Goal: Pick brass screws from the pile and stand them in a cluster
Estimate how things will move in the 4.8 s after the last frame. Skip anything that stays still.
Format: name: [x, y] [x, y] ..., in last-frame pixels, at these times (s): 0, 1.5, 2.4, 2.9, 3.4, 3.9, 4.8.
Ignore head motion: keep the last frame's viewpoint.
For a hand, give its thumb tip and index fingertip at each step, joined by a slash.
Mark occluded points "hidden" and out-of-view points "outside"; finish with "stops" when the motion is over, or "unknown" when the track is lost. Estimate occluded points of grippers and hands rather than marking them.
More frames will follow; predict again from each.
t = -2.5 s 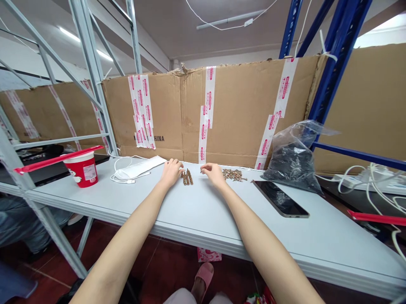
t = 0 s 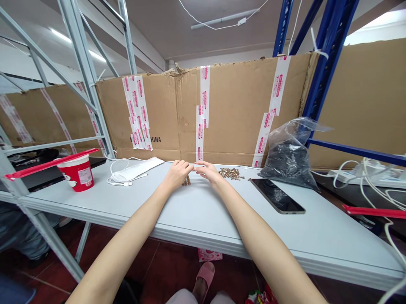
brass screw: [193, 167] [193, 167] [193, 168] [193, 168] [196, 168] [194, 169] [177, 170]
left hand: [190, 170]/[190, 171] [190, 169]/[190, 171] [192, 170]/[188, 170] [192, 170]/[187, 172] [188, 167]/[192, 164] [189, 169]/[192, 169] [178, 169]/[178, 170]
right hand: [194, 169]/[194, 164] [194, 168]/[198, 163] [193, 168]/[201, 162] [193, 168]/[201, 163] [197, 166]/[204, 163] [195, 169]/[201, 164] [195, 171]/[198, 167]

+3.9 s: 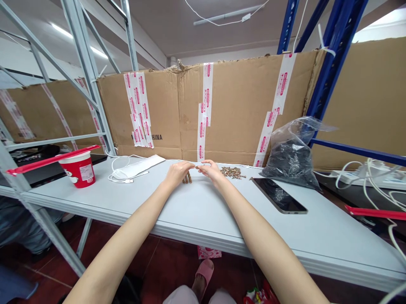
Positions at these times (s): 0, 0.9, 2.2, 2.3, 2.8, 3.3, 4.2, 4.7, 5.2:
brass screw: [196, 167] [179, 168] [181, 175] stops
left hand: [191, 167]/[194, 167] [179, 167]/[180, 168] [180, 173]/[181, 175] [180, 173]/[181, 175] [180, 173]/[181, 175] [179, 171]/[181, 173] [173, 172]/[175, 174] [173, 171]/[175, 173] [176, 166]/[178, 168]
right hand: [197, 167]/[203, 163] [196, 169]/[200, 165] [196, 170]/[197, 167] [196, 170]/[197, 167] [196, 170]/[196, 168] [195, 170]/[196, 168] [198, 171]/[196, 169] [217, 170]/[214, 168] unknown

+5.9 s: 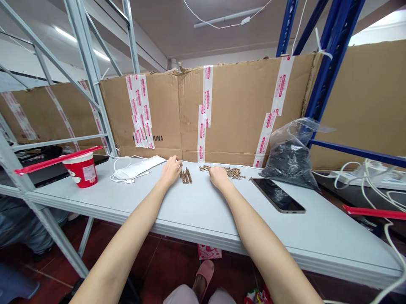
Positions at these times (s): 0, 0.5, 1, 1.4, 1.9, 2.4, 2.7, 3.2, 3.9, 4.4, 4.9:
left hand: [181, 166]/[182, 167] [197, 170]/[194, 168] [194, 169]/[195, 168] [193, 168]/[195, 169] [195, 168]/[193, 169] [195, 169]/[193, 170] [195, 169]/[194, 169] [196, 170]/[193, 171] [192, 168]/[193, 167] [194, 170]/[193, 171] [194, 169]/[195, 167]
right hand: [213, 175]/[210, 175] [197, 167]/[197, 167] [197, 167]/[197, 166] [197, 168]/[197, 165] [197, 167]/[198, 164] stops

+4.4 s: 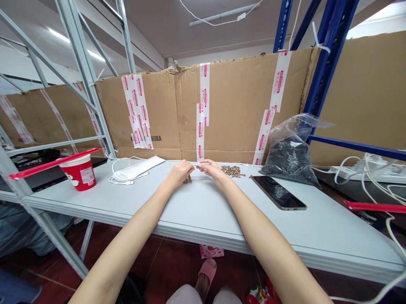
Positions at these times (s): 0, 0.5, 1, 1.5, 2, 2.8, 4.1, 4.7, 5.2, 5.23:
brass screw: [196, 167] [196, 166] [193, 165] [176, 170] [179, 175] stops
left hand: [194, 169]/[192, 171] [194, 168]/[194, 167] [188, 165]/[190, 166] [174, 167]/[176, 170] [179, 173]/[180, 176] [179, 175]/[180, 177] [179, 174]/[180, 176] [179, 174]/[181, 176] [175, 170]/[176, 170] [176, 170]/[176, 171]
right hand: [198, 166]/[201, 163] [198, 166]/[200, 164] [200, 169]/[199, 168] [205, 177]/[205, 174] stops

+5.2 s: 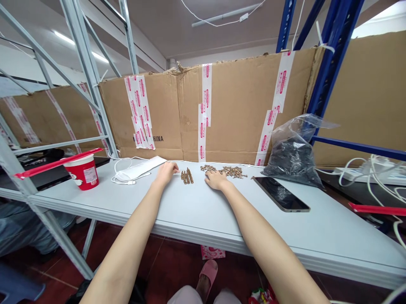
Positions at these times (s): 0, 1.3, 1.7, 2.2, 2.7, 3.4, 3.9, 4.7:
left hand: [177, 170]/[178, 171] [178, 170]/[177, 172] [179, 173]/[179, 172] [179, 175]/[180, 173] [177, 168]/[180, 163] [193, 167]/[192, 163] [192, 168]/[192, 168] [192, 167]/[190, 169]
right hand: [206, 178]/[206, 175] [206, 178]/[206, 175] [209, 175]/[206, 171] [207, 177]/[201, 175] [204, 174]/[199, 169] [193, 164]/[196, 163] [196, 166]/[198, 164] [197, 166]/[200, 162]

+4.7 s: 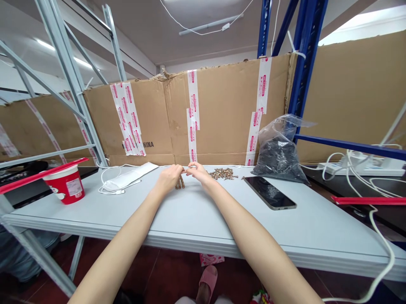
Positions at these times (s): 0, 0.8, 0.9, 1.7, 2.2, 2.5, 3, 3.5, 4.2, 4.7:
left hand: [181, 172]/[180, 174] [181, 174]/[183, 173] [180, 174]/[183, 174] [180, 176]/[183, 175] [184, 176]/[183, 176] [184, 176]/[184, 174] [184, 174]/[182, 176] [184, 176]/[187, 178] [181, 176]/[191, 171] [183, 176]/[190, 174]

